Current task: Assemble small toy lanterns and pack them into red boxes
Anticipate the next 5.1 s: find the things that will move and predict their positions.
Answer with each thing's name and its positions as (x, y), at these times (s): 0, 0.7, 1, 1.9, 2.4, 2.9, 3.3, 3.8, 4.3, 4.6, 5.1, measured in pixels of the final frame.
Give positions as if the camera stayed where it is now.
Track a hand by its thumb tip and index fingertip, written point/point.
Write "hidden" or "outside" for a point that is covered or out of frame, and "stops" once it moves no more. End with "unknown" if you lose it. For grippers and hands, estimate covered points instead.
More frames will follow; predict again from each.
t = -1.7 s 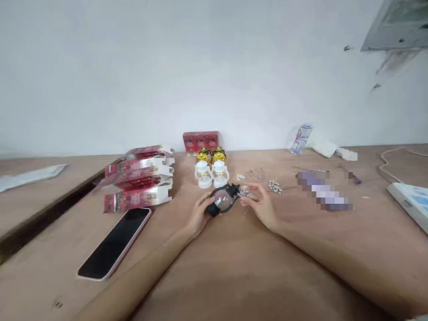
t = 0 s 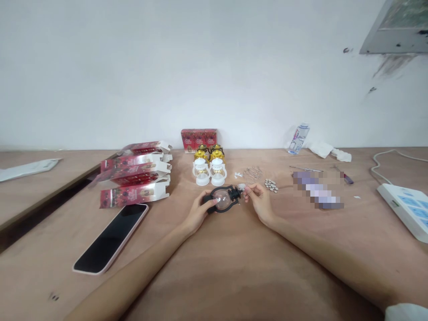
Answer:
black toy lantern: (223, 199) (226, 203) (226, 204) (225, 200) (228, 201) (241, 195) stops
red lantern box: (134, 194) (134, 194) (134, 194) (134, 194) (134, 194) (134, 194) (137, 193) (203, 205) (203, 210) (201, 210) (201, 214)
thin wire lantern handle: (243, 193) (245, 196) (245, 197) (244, 191) (228, 199) (240, 199) stops
left hand: (219, 200)/(216, 196) (222, 205)/(220, 199) (222, 206)/(219, 199) (225, 208)/(217, 201) (228, 213)/(218, 204) (185, 195)/(186, 184) (155, 194)/(160, 177) (206, 224)/(219, 223) (214, 234)/(219, 232) (211, 230)/(219, 234) (213, 235)/(214, 229)
right hand: (244, 187)/(246, 193) (242, 190)/(243, 196) (245, 189)/(246, 195) (246, 184)/(247, 190) (233, 211)/(231, 206) (236, 200)/(246, 180) (239, 198)/(249, 178) (233, 230)/(223, 228) (231, 228)/(231, 229) (231, 224)/(229, 224) (231, 227)/(225, 214)

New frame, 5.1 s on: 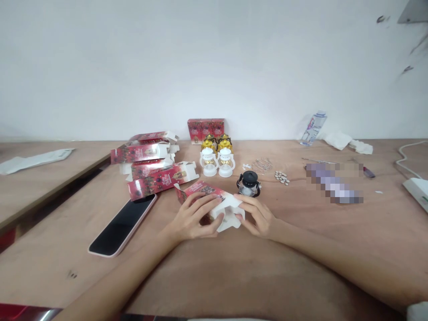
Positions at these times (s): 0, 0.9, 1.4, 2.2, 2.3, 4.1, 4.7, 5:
black toy lantern: (249, 185) (249, 185) (249, 185) (249, 185) (249, 185) (235, 174) (241, 191) (242, 198)
red lantern box: (210, 202) (205, 210) (206, 211) (209, 212) (209, 212) (233, 212) (239, 204) (242, 205)
thin wire lantern handle: (248, 188) (248, 188) (248, 188) (248, 188) (248, 188) (238, 169) hidden hidden
left hand: (222, 224)/(223, 218) (223, 230)/(225, 218) (226, 230)/(225, 220) (228, 243)/(227, 234) (229, 244)/(228, 235) (242, 205)/(221, 178) (240, 217)/(220, 192) (240, 220)/(220, 185)
right hand: (240, 217)/(235, 204) (238, 231)/(232, 220) (232, 226)/(237, 220) (229, 239)/(223, 209) (229, 239)/(223, 209) (248, 154)/(247, 135) (238, 196)/(234, 188) (249, 186)/(239, 196)

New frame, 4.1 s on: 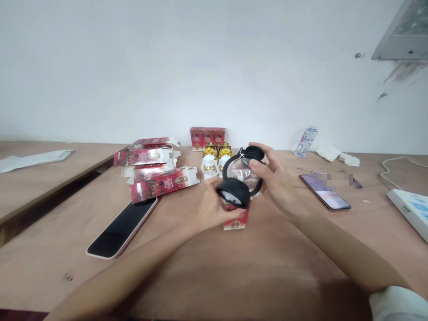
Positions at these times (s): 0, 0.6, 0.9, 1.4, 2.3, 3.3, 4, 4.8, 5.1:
black toy lantern: (241, 177) (243, 194) (244, 200) hidden hidden hidden hidden hidden hidden
red lantern box: (235, 214) (240, 207) (243, 207) (242, 205) (254, 154) (230, 138) stops
white toy lantern: (224, 165) (224, 165) (224, 165) (224, 165) (224, 165) (224, 165) (228, 175) (223, 192) (227, 195)
left hand: (242, 209)/(223, 182) (240, 221)/(222, 196) (240, 224)/(223, 189) (237, 223)/(236, 196) (238, 216)/(235, 196) (240, 228)/(240, 209) (240, 218)/(237, 197) (236, 206)/(230, 193) (239, 211)/(233, 198)
right hand: (251, 161)/(250, 144) (239, 199)/(236, 192) (250, 190)/(240, 199) (241, 201)/(230, 161) (254, 156)/(250, 133) (237, 138)/(235, 125) (233, 179)/(226, 173) (284, 197)/(280, 190) (283, 190)/(283, 188)

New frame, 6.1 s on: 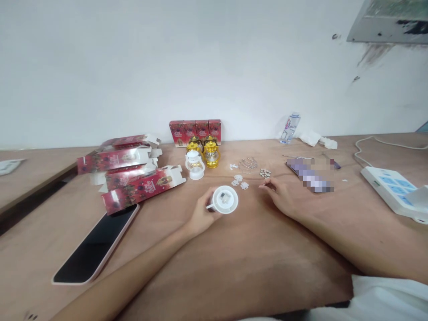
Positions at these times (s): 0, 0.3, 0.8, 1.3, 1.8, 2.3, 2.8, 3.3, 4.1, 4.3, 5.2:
white toy lantern: (223, 201) (221, 193) (223, 195) (222, 193) (213, 185) (215, 193) (212, 191) (217, 196) (212, 188) (213, 190) (218, 194)
silver button battery: (260, 186) (233, 185) (226, 190) (233, 183) (232, 178) (230, 187) (229, 186) (221, 193) hidden hidden hidden
silver button battery: hidden hidden hidden hidden hidden hidden (231, 216) (231, 216) (232, 218) (232, 215) (222, 191)
left hand: (227, 210)/(225, 193) (218, 203)/(219, 188) (220, 204)/(220, 188) (219, 203)/(219, 188) (210, 197)/(211, 179) (204, 192)/(217, 184) (207, 194)/(210, 181) (215, 199)/(214, 185) (207, 195)/(207, 181) (206, 196)/(208, 182) (212, 197)/(215, 185)
right hand: (260, 186)/(262, 188) (234, 186)/(235, 186) (228, 190)/(227, 194) (230, 186)/(226, 182) (231, 180)/(231, 182) (228, 192)/(227, 192) (230, 188)/(232, 188) (228, 194)/(225, 195) (234, 217)/(232, 219) (235, 213)/(233, 217) (225, 191)/(225, 194)

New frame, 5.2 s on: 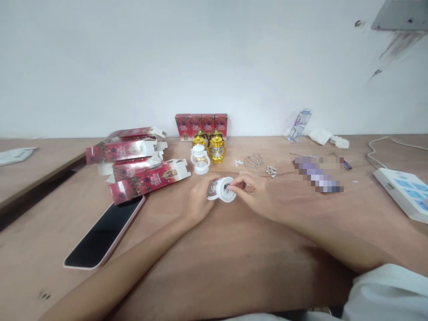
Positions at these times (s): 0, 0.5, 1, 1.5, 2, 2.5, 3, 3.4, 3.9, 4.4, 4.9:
white toy lantern: (223, 189) (220, 184) (220, 185) (221, 185) (223, 189) (226, 196) (214, 178) (216, 179) (219, 182) (224, 189) (226, 190)
silver button battery: hidden hidden hidden (261, 166) (230, 184) hidden hidden hidden hidden hidden hidden
white battery cover: hidden hidden hidden hidden hidden hidden hidden (246, 173) (242, 173) (233, 183) (232, 189)
left hand: (217, 192)/(220, 180) (215, 190)/(216, 177) (215, 190)/(216, 177) (216, 190)/(217, 178) (217, 192)/(220, 180) (222, 196)/(224, 184) (220, 189)/(209, 175) (221, 189)/(211, 176) (222, 191)/(214, 178) (224, 197)/(221, 181) (225, 198)/(222, 183)
right hand: (231, 187)/(231, 189) (272, 160)/(268, 161) (279, 171)/(275, 175) (259, 168)/(259, 171) (234, 185)/(234, 187) (232, 192)/(236, 185) (252, 186)/(245, 182) (246, 177)/(238, 169) (241, 175)/(241, 172) (232, 189)/(228, 181) (241, 200)/(227, 201)

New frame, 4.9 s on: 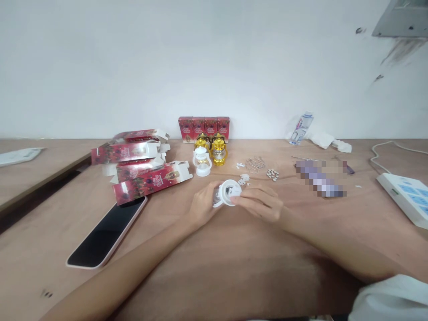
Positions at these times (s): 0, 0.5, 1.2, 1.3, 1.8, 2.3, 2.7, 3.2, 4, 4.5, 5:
right hand: (242, 202)/(229, 204) (238, 198)/(230, 199) (237, 198)/(231, 202) (238, 199)/(232, 202) (229, 197)/(234, 185) (227, 199)/(231, 190) (228, 197)/(230, 189) (260, 171)/(258, 172) (256, 173)/(253, 174) (242, 167)/(240, 169) (242, 162)/(240, 165)

